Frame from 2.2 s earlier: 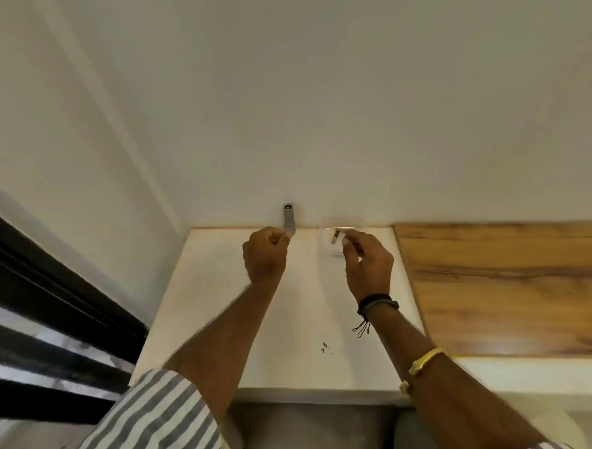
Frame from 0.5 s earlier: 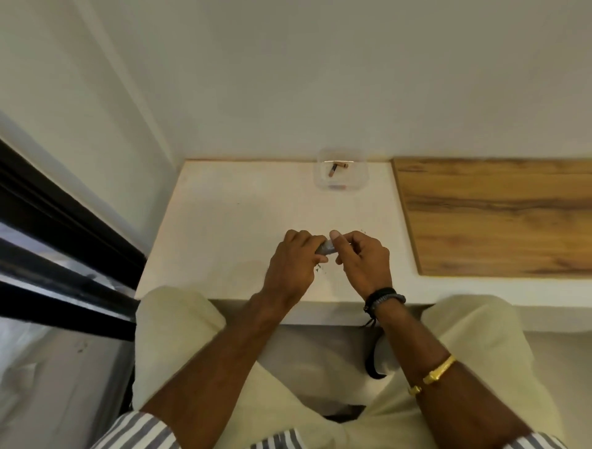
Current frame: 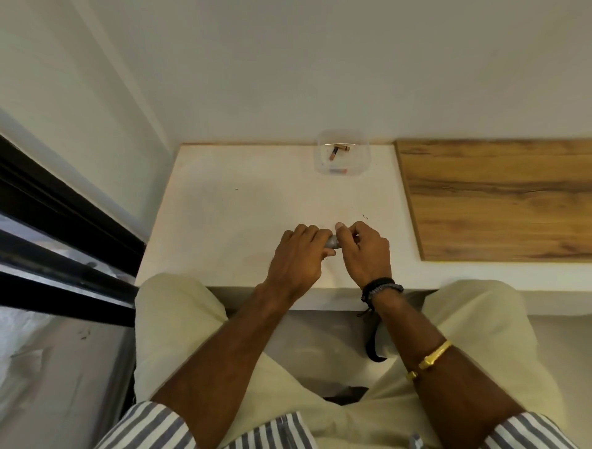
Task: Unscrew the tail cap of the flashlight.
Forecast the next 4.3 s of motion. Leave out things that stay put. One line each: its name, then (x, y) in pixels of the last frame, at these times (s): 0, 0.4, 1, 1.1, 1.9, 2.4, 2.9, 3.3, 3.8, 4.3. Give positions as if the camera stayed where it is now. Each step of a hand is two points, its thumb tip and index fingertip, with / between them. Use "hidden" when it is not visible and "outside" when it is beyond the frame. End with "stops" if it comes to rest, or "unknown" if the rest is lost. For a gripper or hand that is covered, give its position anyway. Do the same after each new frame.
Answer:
right hand: (341, 224)/(343, 241) (334, 228)/(332, 230) (332, 250)/(332, 232) (330, 239)/(334, 228) (334, 237)/(336, 239) (336, 234)/(336, 244) (334, 234)/(334, 235) (335, 252)/(331, 237) (332, 248)/(331, 237) (335, 240)/(334, 239)

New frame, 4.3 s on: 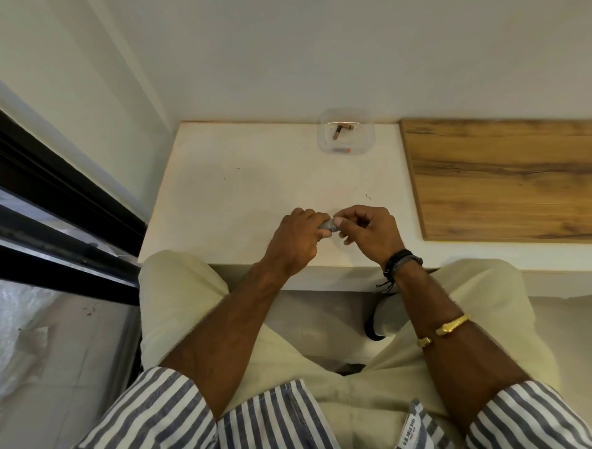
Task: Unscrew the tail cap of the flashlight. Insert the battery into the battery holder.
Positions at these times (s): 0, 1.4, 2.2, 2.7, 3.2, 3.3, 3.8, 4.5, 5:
grey flashlight body: (326, 224) (315, 210) (329, 220) (325, 216) (296, 185) (296, 184) (302, 186) stops
grey flashlight tail cap: (336, 224) (371, 201) stops
black battery holder: hidden hidden hidden (335, 220) (343, 205) (344, 204) (348, 199) (331, 208) (326, 217)
left hand: (324, 228)/(326, 219) (317, 215)/(318, 202) (310, 224)/(328, 211) (316, 211)/(327, 201) (296, 189)/(297, 180) (296, 189)/(297, 178) (305, 188)/(301, 177) (320, 212)/(320, 198) (325, 220)/(324, 208)
right hand: (338, 219)/(337, 217) (369, 203)/(375, 197) (339, 216)/(327, 216) (338, 222)/(332, 217) (352, 211)/(349, 209) (353, 210)/(350, 207) (356, 206)/(354, 204) (344, 212)/(335, 211) (333, 219)/(331, 214)

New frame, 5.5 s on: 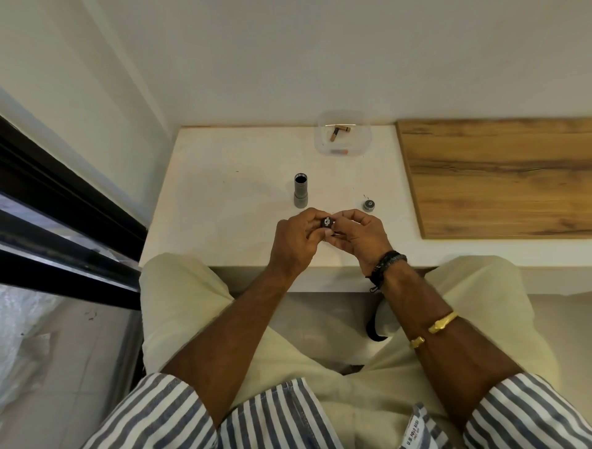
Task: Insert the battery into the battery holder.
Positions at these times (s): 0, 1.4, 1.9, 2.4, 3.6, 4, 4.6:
black battery holder: (327, 223) (318, 228) (325, 217) (325, 220) (326, 222) (325, 223) (314, 224)
copper battery: hidden hidden (324, 215) (328, 220) hidden (333, 222) (387, 202)
left hand: (327, 226)/(326, 215) (317, 222)/(321, 221) (320, 214)/(328, 204) (322, 220)/(324, 207) (327, 225)/(324, 211) (325, 223)/(323, 211) (314, 217)/(313, 210)
right hand: (330, 223)/(330, 220) (386, 210)/(387, 206) (379, 213)/(381, 208) (338, 209)/(338, 207) (333, 220)/(333, 214) (335, 215)/(334, 215) (387, 210)/(391, 205)

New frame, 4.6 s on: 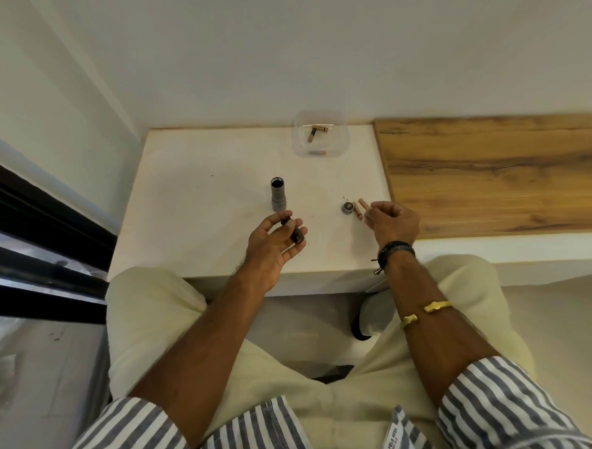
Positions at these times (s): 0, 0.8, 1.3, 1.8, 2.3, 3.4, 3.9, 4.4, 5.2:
black battery holder: (292, 231) (303, 232) (300, 232) (300, 238) (301, 243) (293, 225) (295, 226) (292, 224) (254, 193)
copper battery: hidden (305, 230) (302, 232) (305, 237) (306, 239) (332, 208) (369, 209) (367, 210) hidden
left hand: (292, 223)/(291, 216) (300, 228)/(306, 217) (294, 227)/(300, 219) (298, 231)/(302, 225) (300, 234)/(303, 231) (287, 223)/(289, 215) (289, 225)/(295, 216) (286, 223)/(292, 214) (245, 193)/(254, 186)
right hand: (366, 213)/(370, 207) (368, 210)/(370, 205) (305, 235)/(304, 217) (306, 241)/(304, 224) (302, 249)/(300, 225) (338, 216)/(338, 211) (371, 214)/(373, 210) (369, 211)/(370, 206) (318, 132)/(313, 129)

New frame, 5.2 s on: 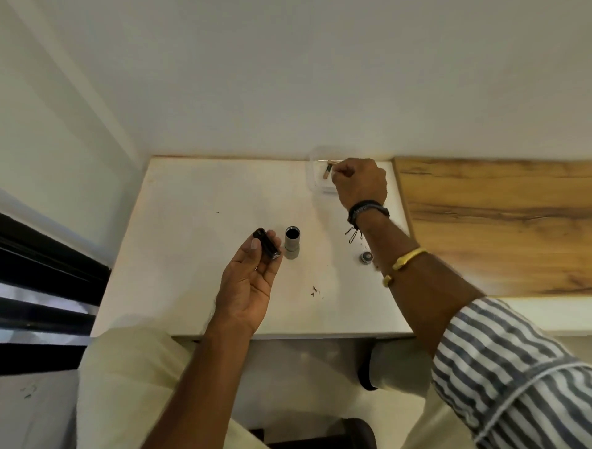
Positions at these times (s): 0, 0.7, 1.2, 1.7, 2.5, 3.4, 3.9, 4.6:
black battery holder: (266, 243) (266, 244) (285, 254) (302, 275) (304, 276) (310, 286) (315, 290) (285, 271)
black and copper battery: (327, 171) (325, 196) (322, 221) (322, 277) (337, 282) (319, 296) (320, 295) hidden
left hand: (257, 244)/(267, 234) (257, 243)/(266, 234) (274, 252)/(280, 237) (296, 273)/(299, 257) (296, 274)/(299, 257) (302, 278)/(308, 265) (308, 285)/(316, 271) (283, 269)/(284, 255)
right hand: (338, 173)/(333, 169) (327, 168)/(334, 160) (324, 227)/(323, 211) (327, 277)/(331, 270) (343, 269)/(337, 259) (320, 304)/(316, 286) (320, 312)/(322, 293) (330, 242)/(333, 232)

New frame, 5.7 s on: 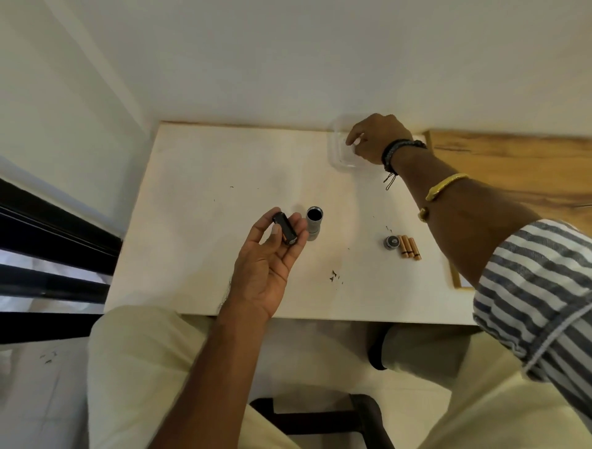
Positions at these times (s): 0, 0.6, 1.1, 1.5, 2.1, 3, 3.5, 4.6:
black battery holder: (285, 229) (315, 250) (337, 270) (344, 276) (338, 274) (288, 235) (279, 221) (310, 245)
grey and orange battery: hidden (365, 222) (353, 285) (362, 283) (346, 290) (282, 233) (273, 218) hidden
copper battery with dark end: (366, 142) (366, 142) (366, 142) (366, 142) (366, 142) (366, 142) (359, 135) (359, 230)
left hand: (280, 229)/(285, 213) (309, 251)/(317, 229) (330, 268)/(336, 248) (337, 272)/(343, 251) (336, 275)/(339, 255) (282, 233)/(290, 223) (272, 220)/(282, 212) (304, 246)/(313, 227)
right hand: (359, 148)/(347, 145) (364, 233)/(368, 202) (361, 279)/(362, 272) (362, 274)/(367, 262) (354, 273)/(352, 263) (371, 165)/(369, 160) (371, 138)/(367, 133) (365, 240)/(362, 224)

